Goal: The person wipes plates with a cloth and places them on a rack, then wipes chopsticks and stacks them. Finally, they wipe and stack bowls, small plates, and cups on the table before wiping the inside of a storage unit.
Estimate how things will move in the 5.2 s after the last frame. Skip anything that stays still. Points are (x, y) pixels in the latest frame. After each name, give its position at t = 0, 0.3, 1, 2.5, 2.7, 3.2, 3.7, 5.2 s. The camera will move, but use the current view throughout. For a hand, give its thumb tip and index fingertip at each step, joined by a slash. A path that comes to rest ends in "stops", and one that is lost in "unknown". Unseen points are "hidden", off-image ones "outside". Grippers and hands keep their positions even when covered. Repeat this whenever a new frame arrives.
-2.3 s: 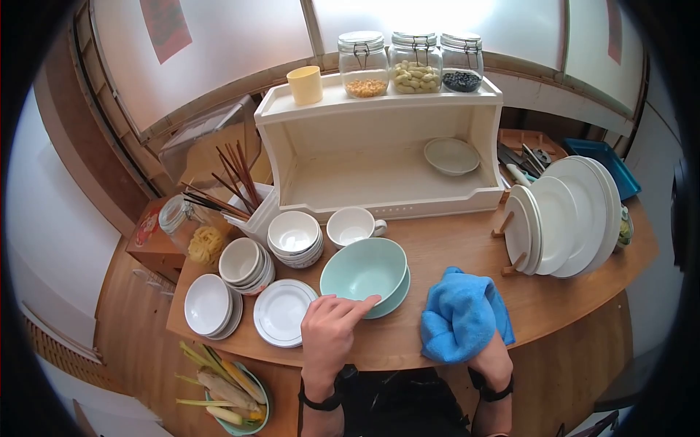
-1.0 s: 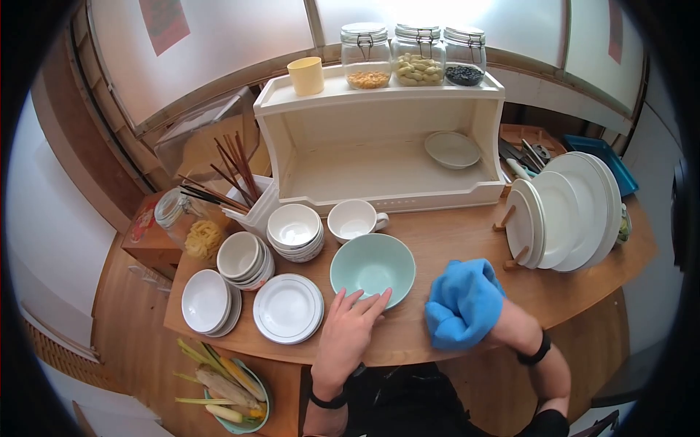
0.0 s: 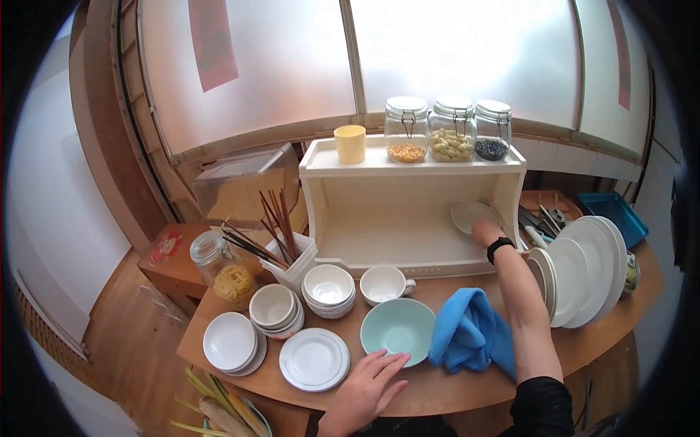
white bowl with blue pattern: (474, 217) (474, 224) (385, 345) (417, 351) (413, 351) (454, 358) (457, 373) (478, 360)
blue cloth: (469, 332) (469, 332) (469, 332) (489, 334) (487, 336) (491, 361) (488, 371) (510, 374)
left hand: (405, 391)/(402, 354) (404, 377)/(403, 351) (373, 378)/(350, 339) (412, 392)/(367, 335) (409, 392)/(366, 338) (447, 408)/(420, 349) (430, 417)/(433, 360) (463, 406)/(470, 387)
right hand: (476, 230)/(476, 233) (471, 226)/(472, 228) (434, 378)/(433, 361) (450, 349)/(458, 350) (485, 340)/(487, 340) (448, 390)/(443, 370) (478, 366)/(497, 336) (480, 409)/(484, 390)

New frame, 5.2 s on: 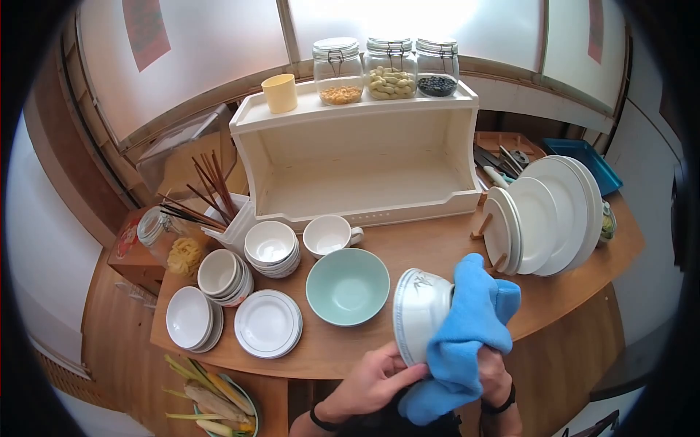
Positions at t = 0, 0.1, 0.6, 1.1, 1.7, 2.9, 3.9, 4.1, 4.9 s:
mint green bowl: (348, 286) (348, 286) (348, 286) (348, 286) (348, 286) (350, 286) (363, 275) (359, 281) (344, 296)
white bowl with blue pattern: (424, 317) (434, 311) (420, 325) (419, 345) (389, 367) (327, 380) (351, 318) (350, 312) (352, 318)
blue cloth: (468, 333) (466, 326) (487, 337) (466, 328) (442, 318) (432, 320) stops
left hand: (419, 369)/(426, 346) (424, 376)/(428, 356) (383, 383)/(390, 369) (369, 355)/(390, 323) (347, 392)/(355, 336) (300, 411)/(292, 354) (342, 339)/(320, 298) (339, 332)/(319, 298) (342, 332)/(308, 300)
right hand: (443, 369)/(444, 348) (434, 372)/(435, 344) (444, 338)/(442, 291) (485, 371)/(477, 352) (489, 337)/(480, 327) (375, 282)/(370, 277) (396, 279)/(387, 279) (389, 283)/(383, 279) (372, 292)/(372, 276)

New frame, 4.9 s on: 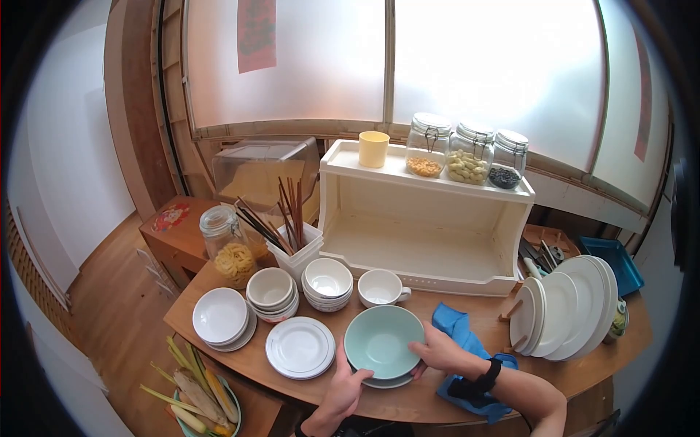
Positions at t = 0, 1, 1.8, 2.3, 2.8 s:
blue cloth: (471, 361) (467, 352) (410, 239) (356, 225) (468, 246)
left hand: (374, 372)/(347, 337) (363, 383)/(329, 342) (358, 286)/(362, 277) (372, 266)/(367, 267) (390, 270)/(382, 270)
right hand: (410, 345)/(411, 332) (456, 387)/(463, 359) (412, 261)/(404, 254) (359, 249)/(356, 248) (483, 255)/(484, 258)

